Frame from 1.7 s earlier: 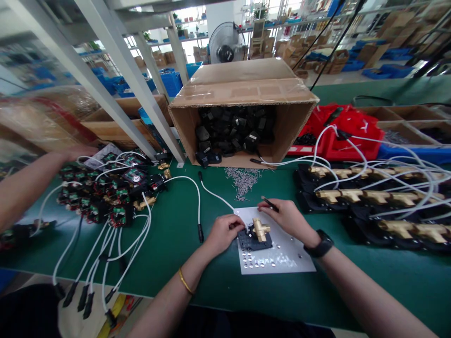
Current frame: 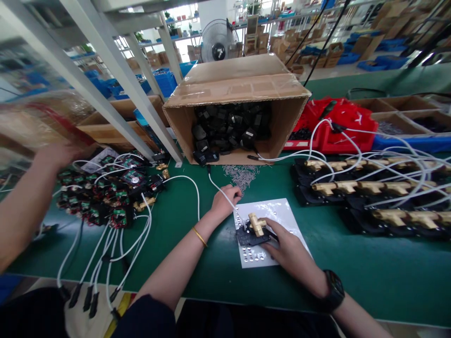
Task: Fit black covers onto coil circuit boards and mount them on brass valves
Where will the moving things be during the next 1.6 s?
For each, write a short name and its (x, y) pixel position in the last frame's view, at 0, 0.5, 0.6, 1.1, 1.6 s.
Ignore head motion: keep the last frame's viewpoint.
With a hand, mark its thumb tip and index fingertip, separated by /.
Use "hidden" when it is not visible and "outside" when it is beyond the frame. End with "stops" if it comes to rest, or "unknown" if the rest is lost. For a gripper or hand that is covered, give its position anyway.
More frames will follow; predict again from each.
left hand: (238, 199)/(241, 199) (224, 207)/(226, 209) (224, 219)/(225, 217) (241, 247)/(245, 245) (244, 242)/(233, 237)

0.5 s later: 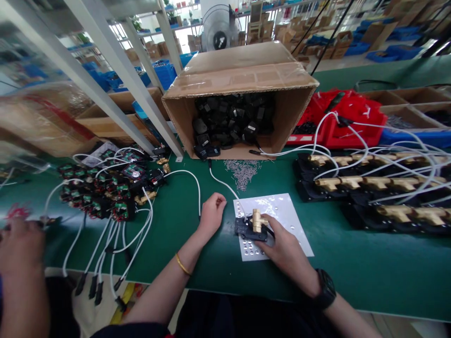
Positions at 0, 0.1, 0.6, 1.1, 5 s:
brass valve assembly with coil circuit board and white cable: (153, 177) (153, 177) (153, 177) (153, 177) (224, 230)
left hand: (226, 202)/(228, 204) (225, 213)/(226, 211) (242, 241)/(246, 240) (245, 236)/(234, 232) (233, 241)/(218, 216)

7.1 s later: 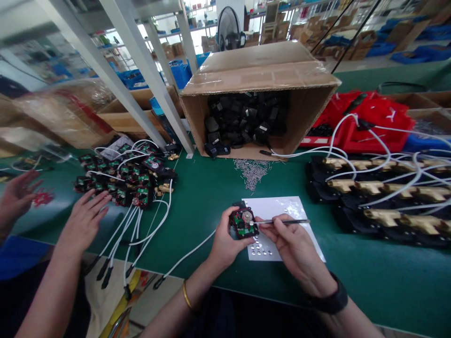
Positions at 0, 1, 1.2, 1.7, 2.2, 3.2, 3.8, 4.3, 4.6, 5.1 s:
metal tweezers: (283, 222) (281, 222) (281, 221) (242, 172) (220, 144) (283, 206) (281, 213) (280, 220) stops
brass valve assembly with coil circuit board and white cable: (243, 223) (246, 222) (246, 222) (241, 216) (244, 217) (256, 232) (259, 235) (263, 240) stops
black plastic cover: (211, 149) (211, 149) (211, 149) (211, 149) (211, 154) (280, 225) (269, 234) (277, 237) stops
left hand: (254, 241)/(237, 210) (256, 240)/(239, 208) (256, 239)/(238, 207) (247, 230)/(244, 216) (248, 232)/(229, 205) (265, 251)/(252, 215) (279, 258)/(265, 219) (280, 264)/(262, 216) (283, 266)/(263, 214) (288, 272)/(267, 214)
right hand: (277, 220)/(276, 223) (266, 220)/(267, 221) (267, 219)/(267, 220) (263, 216)/(257, 212) (212, 149)/(216, 154) (285, 213)/(270, 211) (271, 229)/(264, 216) (277, 228)/(266, 223) stops

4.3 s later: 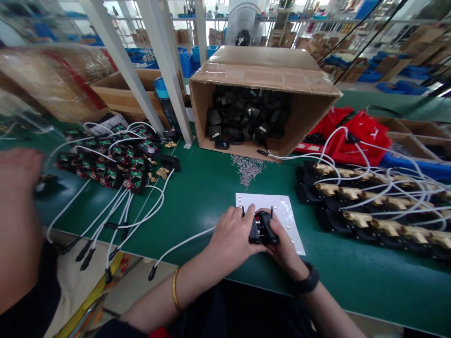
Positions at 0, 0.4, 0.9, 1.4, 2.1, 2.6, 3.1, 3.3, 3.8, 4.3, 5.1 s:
metal tweezers: (272, 212) (271, 212) (270, 211) (270, 209) (272, 210) (263, 228) (327, 218) (305, 226) (287, 230) (285, 230) (286, 217)
brass valve assembly with coil circuit board and white cable: (255, 229) (256, 227) (257, 227) (248, 213) (248, 211) (248, 214) (247, 209) stops
black plastic cover: (268, 228) (266, 226) (265, 228) (251, 214) (249, 211) (251, 216) (282, 207) stops
left hand: (269, 251)/(256, 208) (271, 254)/(258, 206) (275, 258)/(261, 206) (257, 235)/(244, 200) (261, 230)/(249, 197) (255, 228)/(247, 199) (254, 225)/(244, 197) stops
right hand: (269, 219)/(259, 215) (269, 219)/(261, 212) (269, 217)/(259, 212) (253, 221)/(251, 213) (251, 219)/(248, 213) (258, 225)/(253, 198) (318, 208)/(299, 214) (314, 215)/(287, 218) (264, 222)/(264, 219) (262, 221)/(261, 219) (263, 214)/(260, 216)

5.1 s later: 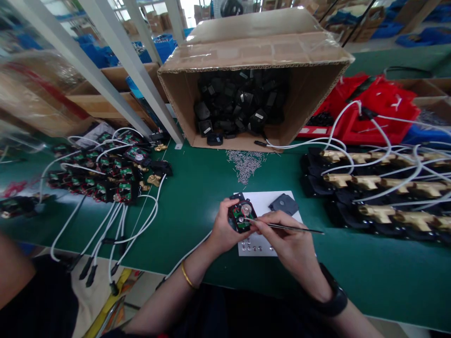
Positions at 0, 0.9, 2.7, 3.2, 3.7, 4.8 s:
metal tweezers: (285, 226) (284, 233) (280, 203) (289, 195) (271, 208) (269, 212)
brass valve assembly with coil circuit board and white cable: (242, 214) (242, 214) (244, 212) (244, 220) (254, 226) (247, 217)
black plastic cover: (284, 206) (284, 206) (280, 207) (282, 212) (266, 225) (248, 216)
left hand: (254, 231)/(237, 202) (253, 230)/(237, 201) (258, 235)/(237, 199) (259, 240)/(241, 204) (262, 243)/(254, 203) (239, 205)/(244, 201)
right hand: (258, 224)/(256, 226) (256, 226)/(254, 222) (275, 208)/(291, 195) (283, 206)/(273, 197) (265, 224)/(256, 209) (250, 228)/(249, 214)

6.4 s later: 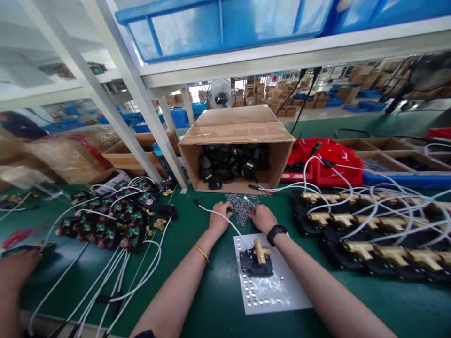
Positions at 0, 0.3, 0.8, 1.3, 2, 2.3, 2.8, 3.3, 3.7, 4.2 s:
metal tweezers: (249, 202) (247, 206) (287, 240) (274, 253) (248, 222) (286, 232) (286, 286) (286, 294) (291, 288) (267, 265)
left hand: (230, 214)/(233, 210) (232, 212)/(233, 212) (237, 212)/(237, 216) (236, 226)/(236, 221) (244, 250)/(248, 251) (242, 251)/(250, 256) (239, 257)/(252, 255) (240, 256)/(249, 259) (236, 233)/(238, 231) (228, 238)/(230, 235)
right hand: (250, 213)/(253, 215) (254, 214)/(253, 213) (271, 247)/(272, 248) (273, 253)/(262, 249) (252, 229)/(252, 230) (270, 237)/(268, 237) (281, 285)/(276, 283) (281, 289)/(271, 284) (280, 290)/(274, 256) (259, 275)/(259, 250)

